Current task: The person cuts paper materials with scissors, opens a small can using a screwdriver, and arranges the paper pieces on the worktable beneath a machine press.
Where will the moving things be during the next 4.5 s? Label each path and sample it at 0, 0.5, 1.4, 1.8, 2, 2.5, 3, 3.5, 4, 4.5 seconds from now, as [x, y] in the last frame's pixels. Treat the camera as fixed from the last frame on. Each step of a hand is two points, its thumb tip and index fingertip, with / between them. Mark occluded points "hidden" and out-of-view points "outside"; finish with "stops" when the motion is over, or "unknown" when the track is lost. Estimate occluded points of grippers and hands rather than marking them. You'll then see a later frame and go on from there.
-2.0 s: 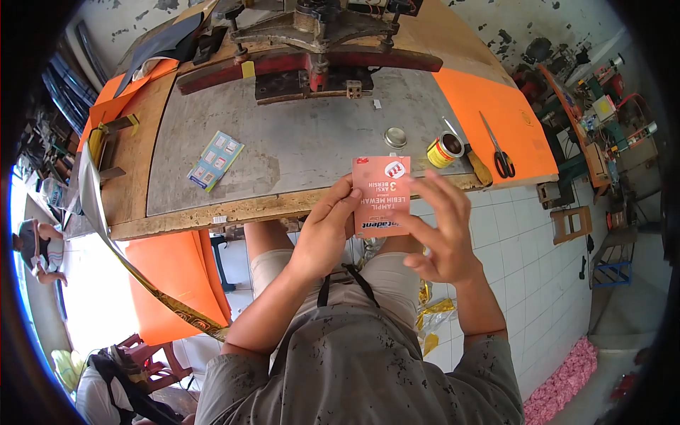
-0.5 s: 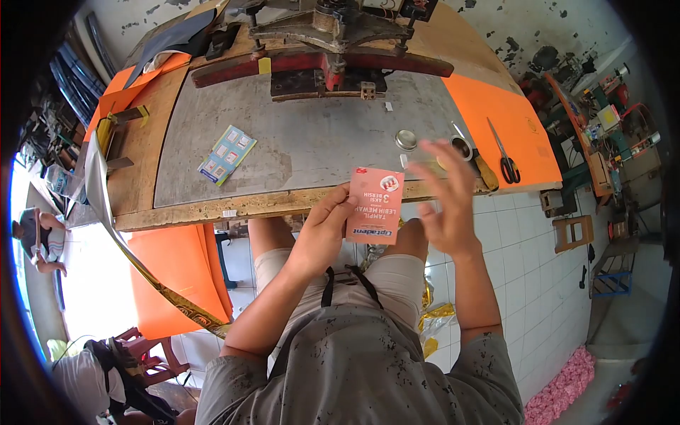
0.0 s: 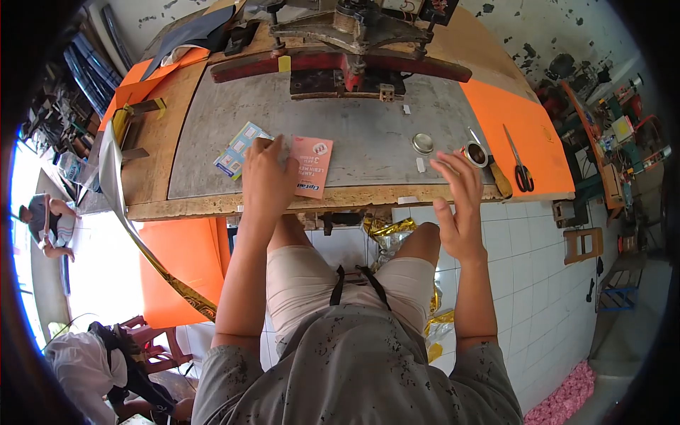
blue card with six pictures: [240, 150] [243, 152] [432, 181] [462, 170] [464, 167] [463, 167] [463, 170] [439, 165] [447, 164] [451, 164]
left hand: [283, 156]/[279, 135] [235, 159]/[216, 143] [419, 181]/[418, 173] [446, 170]/[452, 167] [445, 167]/[454, 164] [444, 169]/[452, 163] [443, 172]/[453, 165] [421, 168]/[429, 159] [426, 165]/[437, 160] [431, 166]/[440, 161]
right hand: [436, 197]/[437, 165] [468, 170]/[481, 156] [515, 144]/[495, 148] [529, 144]/[506, 136] [543, 159]/[512, 140] [470, 210]/[467, 188] [484, 202]/[488, 171] [487, 162]/[482, 161] [541, 144]/[514, 133] [556, 135]/[525, 126]

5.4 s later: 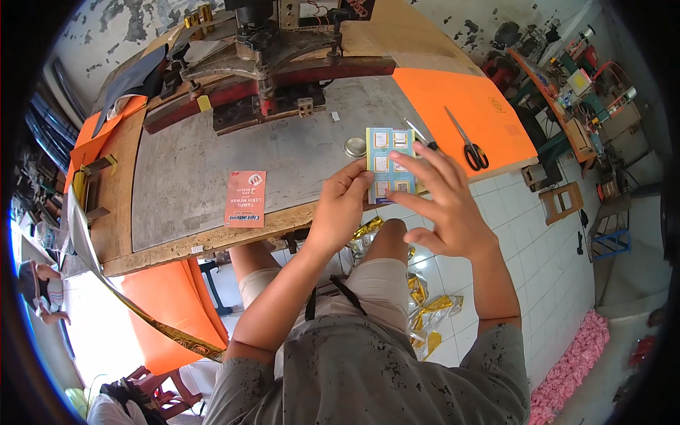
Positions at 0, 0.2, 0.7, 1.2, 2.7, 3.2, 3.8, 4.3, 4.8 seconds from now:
blue card with six pictures: [390, 166] [396, 169] [399, 181] [258, 201] [189, 215] [166, 217] [159, 212] stops
round metal can lid: [355, 147] [355, 147] [355, 147] [355, 147] [411, 143] stops
left hand: [370, 173]/[382, 159] [374, 177]/[387, 165] [378, 189]/[385, 170] [237, 219]/[237, 197] [175, 237]/[172, 215] [156, 238]/[150, 219] [149, 231]/[142, 217] [149, 229]/[139, 214] [151, 229]/[137, 212]
right hand: [401, 239]/[402, 198] [398, 230]/[401, 185] [400, 199]/[402, 156] [363, 164]/[355, 120] [419, 157]/[426, 135] [458, 109]/[475, 68] [418, 72]/[438, 65] [395, 74]/[426, 65] [408, 66]/[427, 71]

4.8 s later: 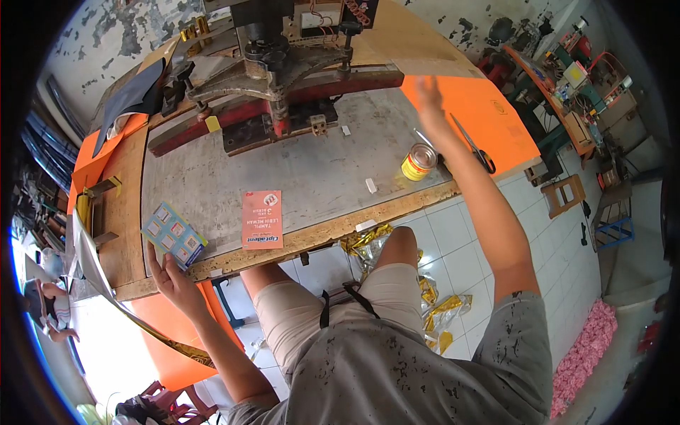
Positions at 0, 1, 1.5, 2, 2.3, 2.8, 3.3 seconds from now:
blue card with six pictures: [174, 236] [167, 233] [166, 245] [166, 234] [170, 230] [186, 203] [214, 156]
small yellow can: [419, 163] [369, 49] [369, 49] [369, 49] [369, 49] hidden hidden
round metal can lid: [423, 156] [370, 45] [369, 43] [369, 43] hidden hidden hidden
yellow-handled screwdriver: [439, 156] [439, 156] [441, 158] [381, 72] hidden hidden hidden
left hand: [166, 256]/[150, 238] [162, 251]/[144, 244] [161, 253]/[143, 247] [161, 250]/[144, 243] [165, 249]/[155, 242] [169, 216]/[179, 206] [202, 161]/[206, 156]
right hand: [416, 77]/[434, 80] [370, 53]/[381, 34] [443, 166]/[444, 137] [374, 69]/[380, 68] [429, 108]/[426, 105] [412, 170]/[416, 153] [418, 168]/[427, 149]

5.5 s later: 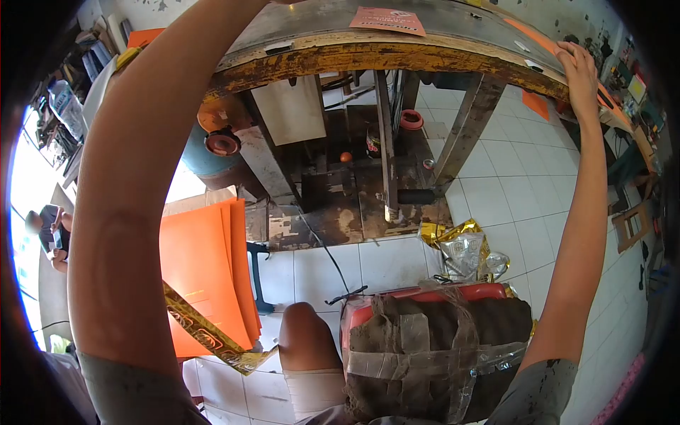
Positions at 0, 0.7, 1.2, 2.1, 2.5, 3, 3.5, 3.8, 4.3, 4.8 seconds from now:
right hand: [556, 51]/[560, 42] [558, 51]/[562, 41] [560, 52]/[563, 41] [560, 52]/[563, 42] [563, 56]/[563, 43] [564, 54]/[568, 53] [564, 57]/[564, 45] [562, 58]/[561, 47] [566, 54]/[567, 43] [596, 86]/[600, 90]

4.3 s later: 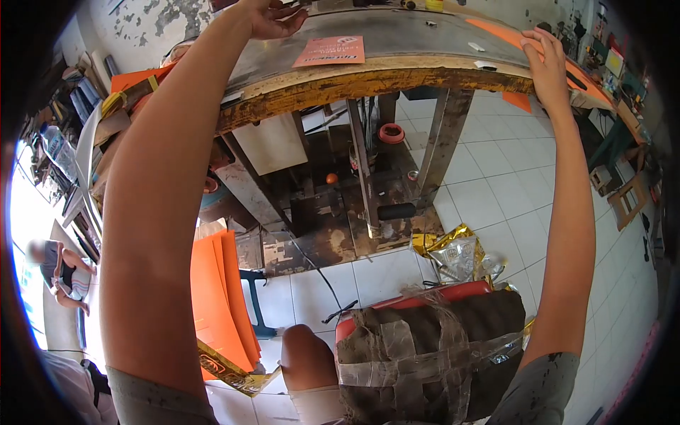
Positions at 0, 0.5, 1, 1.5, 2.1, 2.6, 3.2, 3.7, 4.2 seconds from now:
blue card with six pictures: [295, 5] [304, 16] [312, 27] [312, 27] [312, 27] [311, 25] hidden hidden [312, 11]
black-handled scissors: [574, 79] [574, 79] [574, 79] [574, 79] [574, 79] [569, 65] [568, 80] [453, 62] [419, 21]
left hand: [282, 1]/[293, 6] [279, 9]/[282, 18] [273, 22]/[257, 19] [289, 27]/[280, 27] [301, 38]/[290, 33] [291, 32]/[290, 32] [288, 18]/[280, 24] [286, 12]/[281, 17] [287, 13]/[282, 16]
right hand: [523, 43]/[523, 32] [565, 69]/[571, 73] [561, 70]/[563, 70] [560, 70]/[561, 69] [558, 71]/[561, 69] [563, 72]/[567, 68] [568, 77]/[574, 84] [496, 45]/[503, 43] [429, 48]/[428, 20]

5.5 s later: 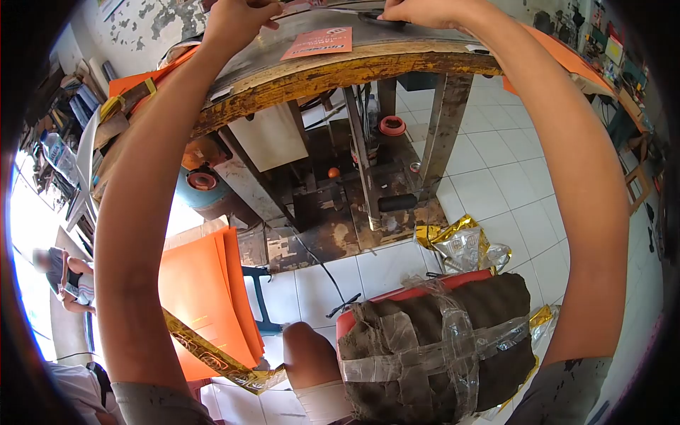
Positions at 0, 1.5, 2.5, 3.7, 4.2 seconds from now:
left hand: [280, 8]/[273, 11] outside/[275, 5] outside/[271, 3] outside/[272, 2] [297, 22]/[314, 9]
right hand: [386, 19]/[399, 19] [380, 14]/[392, 15] [383, 11]/[401, 19] [384, 4]/[413, 19] [384, 5]/[409, 17]

